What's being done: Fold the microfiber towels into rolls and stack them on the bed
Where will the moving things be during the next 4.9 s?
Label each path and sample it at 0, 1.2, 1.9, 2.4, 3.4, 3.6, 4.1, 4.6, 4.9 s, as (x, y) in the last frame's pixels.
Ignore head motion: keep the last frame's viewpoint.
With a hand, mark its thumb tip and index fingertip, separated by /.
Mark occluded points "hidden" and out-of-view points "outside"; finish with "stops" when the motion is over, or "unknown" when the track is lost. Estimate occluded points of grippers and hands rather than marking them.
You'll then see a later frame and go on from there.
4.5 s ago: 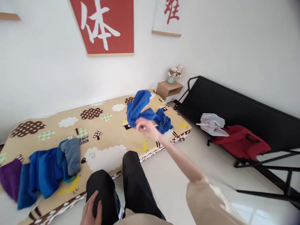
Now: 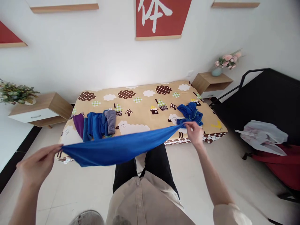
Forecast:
blue microfiber towel: (126, 148) (145, 108) (145, 118) (147, 123) (147, 122) stops
right hand: (186, 124)/(185, 124) (191, 97)/(189, 97) (175, 122)/(173, 123) (179, 130)/(177, 129) (168, 121)/(168, 118) (165, 116)/(166, 113) (169, 109)/(170, 110) (170, 108)/(172, 107) (166, 112)/(168, 109)

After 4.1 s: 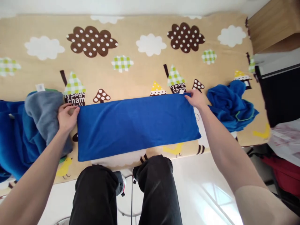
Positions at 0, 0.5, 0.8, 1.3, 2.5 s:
left hand: (78, 107)/(76, 106) (79, 104)/(74, 103) (98, 113)/(92, 103) (87, 170)/(89, 153) outside/(111, 204)
right hand: (185, 94)/(186, 93) (191, 92)/(194, 89) (181, 101)/(185, 92) (195, 137)/(196, 128) outside

